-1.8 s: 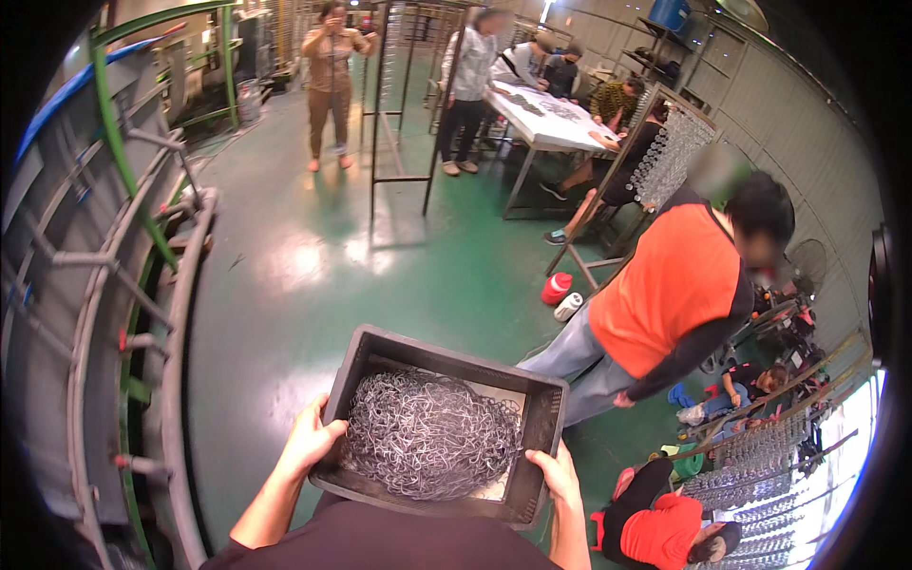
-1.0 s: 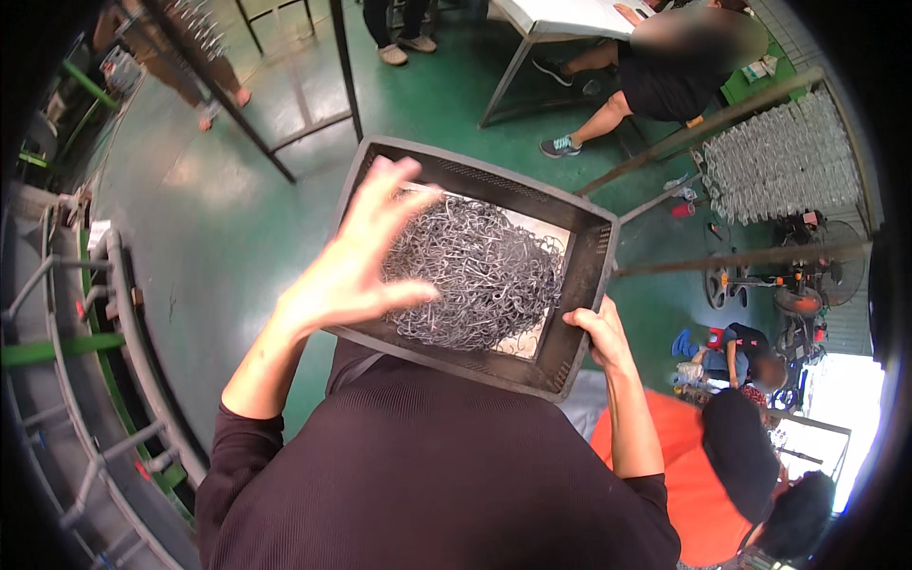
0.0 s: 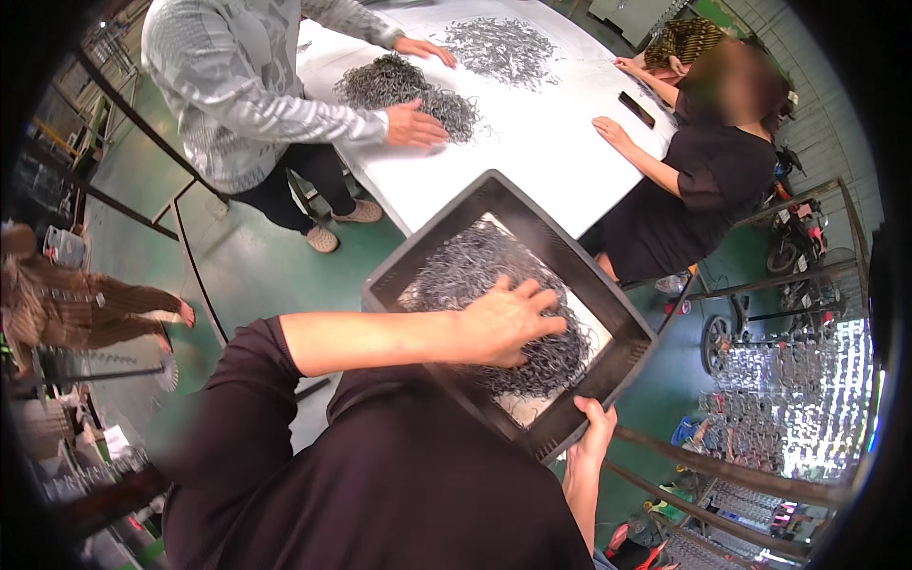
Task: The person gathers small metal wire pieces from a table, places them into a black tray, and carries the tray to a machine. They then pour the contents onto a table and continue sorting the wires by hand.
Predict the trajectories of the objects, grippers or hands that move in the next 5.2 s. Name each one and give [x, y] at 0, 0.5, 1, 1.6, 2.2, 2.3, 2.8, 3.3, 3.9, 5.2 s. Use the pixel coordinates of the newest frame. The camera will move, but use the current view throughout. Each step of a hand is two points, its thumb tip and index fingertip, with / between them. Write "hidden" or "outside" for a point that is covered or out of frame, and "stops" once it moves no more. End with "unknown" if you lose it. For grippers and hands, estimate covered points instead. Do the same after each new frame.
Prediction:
black plastic tray: [510, 313] [547, 263] [553, 224] [574, 196] [591, 185] [598, 194] [617, 215] [589, 216] [604, 231] [604, 244]
tangled bundle of metal wires: [499, 311] [545, 195] [603, 133] [634, 129] [647, 115] [648, 108] [678, 119] [678, 136] [659, 144] [664, 161]
left hand: [515, 358]/[554, 329] [571, 241]/[607, 221] [652, 125]/[672, 111] [652, 102]/[669, 92] [657, 80]/[676, 76] [658, 69]/[681, 67] [704, 100]/[714, 95] [695, 121]/[711, 111] [635, 107]/[661, 102] [664, 119]/[669, 101]
right hand: [581, 401]/[592, 381] [589, 360]/[597, 361] [599, 273]/[610, 279] [632, 254]/[636, 261] [639, 238]/[644, 241] [650, 245]/[656, 250] [676, 257]/[678, 261] [647, 261]/[648, 276] [642, 282]/[645, 287] [623, 286]/[632, 290]

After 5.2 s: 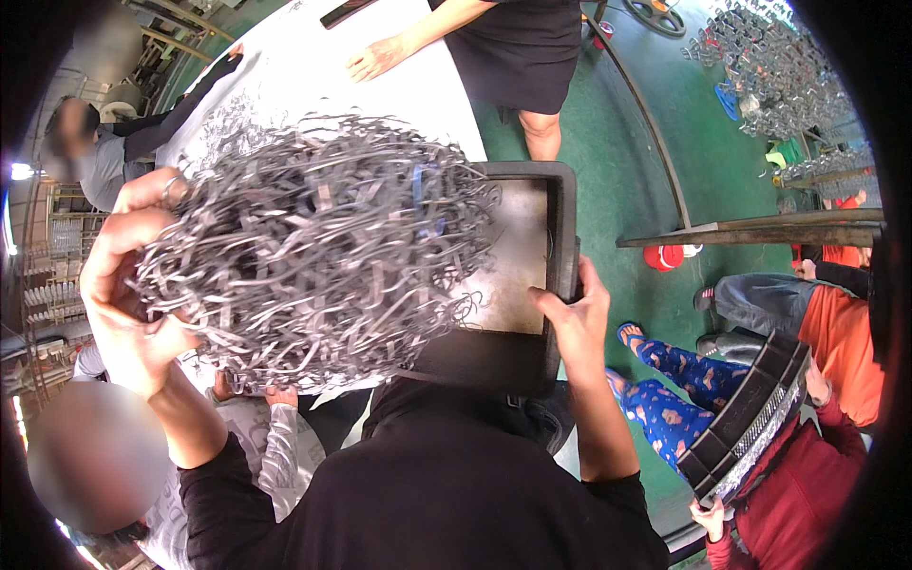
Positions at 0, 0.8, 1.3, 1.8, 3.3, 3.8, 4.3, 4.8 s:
black plastic tray: [463, 278] [384, 366] [292, 462] [301, 472] [329, 486] [338, 482] [331, 490] [353, 467]
tangled bundle of metal wires: [314, 254] [255, 405] [251, 498] [257, 504] [301, 536] [302, 544] stops
left hand: [202, 334]/[170, 223] [240, 482]/[215, 440] [257, 547]/[250, 535] [271, 541]/[263, 533] [324, 562]/[315, 563] [326, 567]/[317, 569] [327, 562]/[320, 561] [331, 567]/[323, 568]
right hand: [536, 294]/[553, 256] [465, 341]/[468, 313] [284, 421]/[298, 412] [289, 444]/[298, 437] [303, 456]/[308, 448] [313, 446]/[302, 439] [303, 455]/[296, 450] [327, 440]/[328, 431]

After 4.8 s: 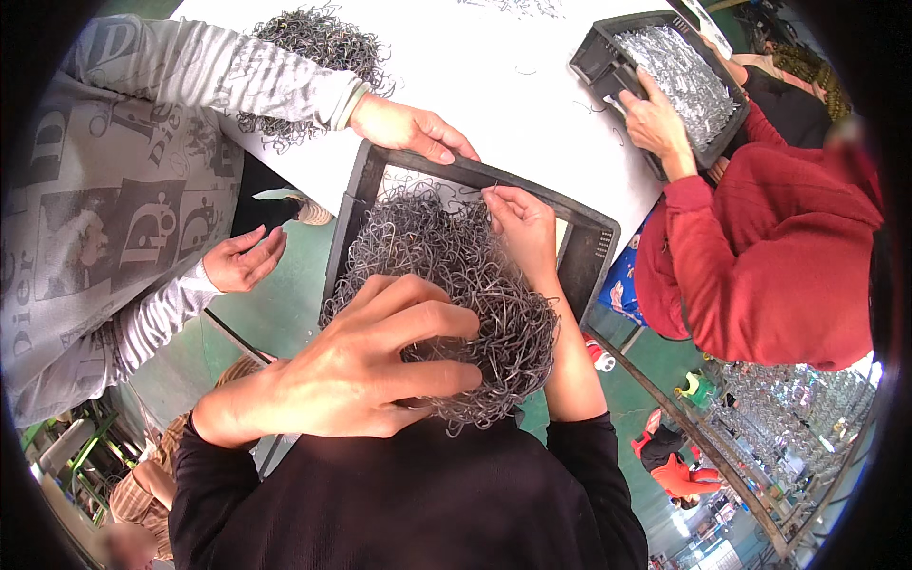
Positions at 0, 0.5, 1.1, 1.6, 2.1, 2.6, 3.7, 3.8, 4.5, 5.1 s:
black plastic tray: [467, 264] [474, 259] [480, 261] [479, 257] [476, 257] [462, 259] [433, 270] [441, 271] [470, 255] [501, 267]
tangled bundle of metal wires: [447, 306] [446, 293] [449, 295] [444, 280] [439, 274] [425, 278] [392, 305] [395, 307] [590, 378] [618, 516]
left hand: [426, 407]/[467, 384] [429, 378]/[469, 354] [431, 387]/[471, 361] [430, 370]/[470, 341] [442, 360]/[483, 335] [436, 368]/[472, 343] [418, 407]/[454, 389] [418, 403]/[451, 388] [429, 415]/[665, 187] unknown
right hand: [487, 200]/[484, 196] [498, 197]/[501, 190] [505, 192]/[496, 199] [507, 197]/[503, 201] [514, 195]/[525, 194] [507, 195]/[522, 212] [474, 206]/[484, 200] [499, 219]/[507, 213] [562, 299]/[571, 265] [620, 347]/[636, 304]

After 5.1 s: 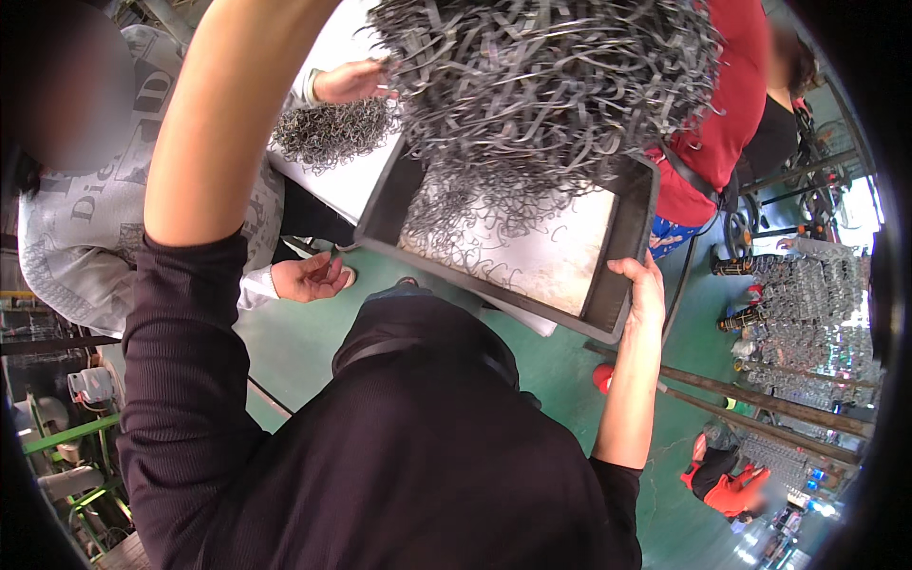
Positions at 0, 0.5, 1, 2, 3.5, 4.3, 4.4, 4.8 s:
black plastic tray: [506, 228] [570, 225] [502, 241] [513, 183] [542, 114] [486, 15] [489, 14] [523, 13]
tangled bundle of metal wires: [542, 85] [529, 14] [534, 43] [476, 53] outside [425, 89] [425, 85] [424, 82]
left hand: outside outside outside outside outside [444, 84]/[448, 54] [445, 76]/[445, 47] [502, 35]/[495, 30]
right hand: [615, 266]/[621, 239] [649, 272]/[667, 254] [572, 311]/[601, 305] [527, 108]/[523, 104] [619, 150]/[688, 125] [554, 24]/outside [558, 23]/outside [581, 44]/outside

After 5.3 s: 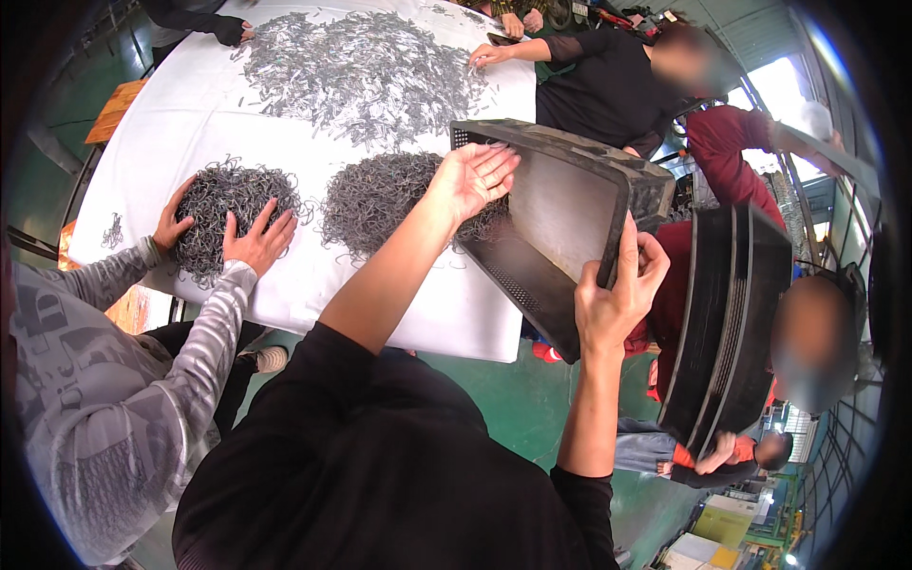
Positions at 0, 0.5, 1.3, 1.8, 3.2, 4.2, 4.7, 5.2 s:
black plastic tray: [552, 226] [556, 233] [581, 265] [623, 326] [610, 313] [581, 264] [556, 227] [575, 236]
left hand: [489, 141]/[501, 147] [488, 180]/[489, 176] [459, 218]/[460, 206] [468, 230]/[480, 218] [462, 256]/[466, 250] [511, 241]/[522, 215] [462, 257]/[473, 249] [472, 226]/[469, 214]

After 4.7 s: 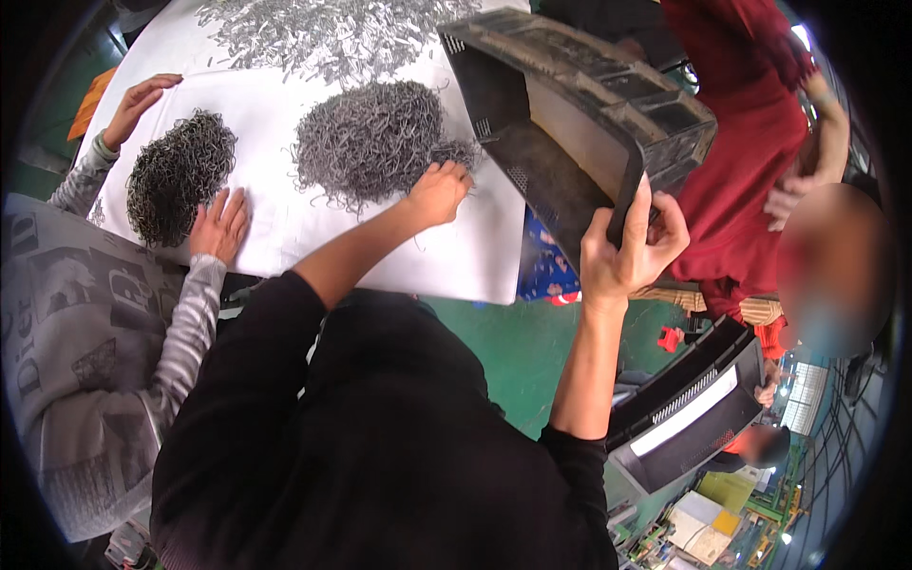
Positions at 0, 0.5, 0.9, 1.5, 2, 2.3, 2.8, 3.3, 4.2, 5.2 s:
black plastic tray: [573, 135] [597, 148] [592, 163] [576, 147] [582, 115] [577, 110] [561, 110] [567, 108] [577, 104] [558, 64]
left hand: [456, 191]/[468, 181] [467, 157]/[464, 144] [455, 155]/[458, 149] [452, 144]/[449, 142] [444, 153]/[421, 125] [439, 143]/[435, 130] [415, 151]/[416, 153] [434, 143]/[426, 150] [432, 133]/[439, 126] [383, 110]/[377, 106]
right hand: [616, 217]/[638, 181] [657, 263]/[699, 235] [672, 211]/[712, 173] [656, 176]/[684, 142] [663, 168]/[695, 142] [669, 159]/[699, 136] [659, 155]/[689, 132] [657, 156]/[686, 136] [649, 142]/[675, 113] [652, 119]/[686, 99]

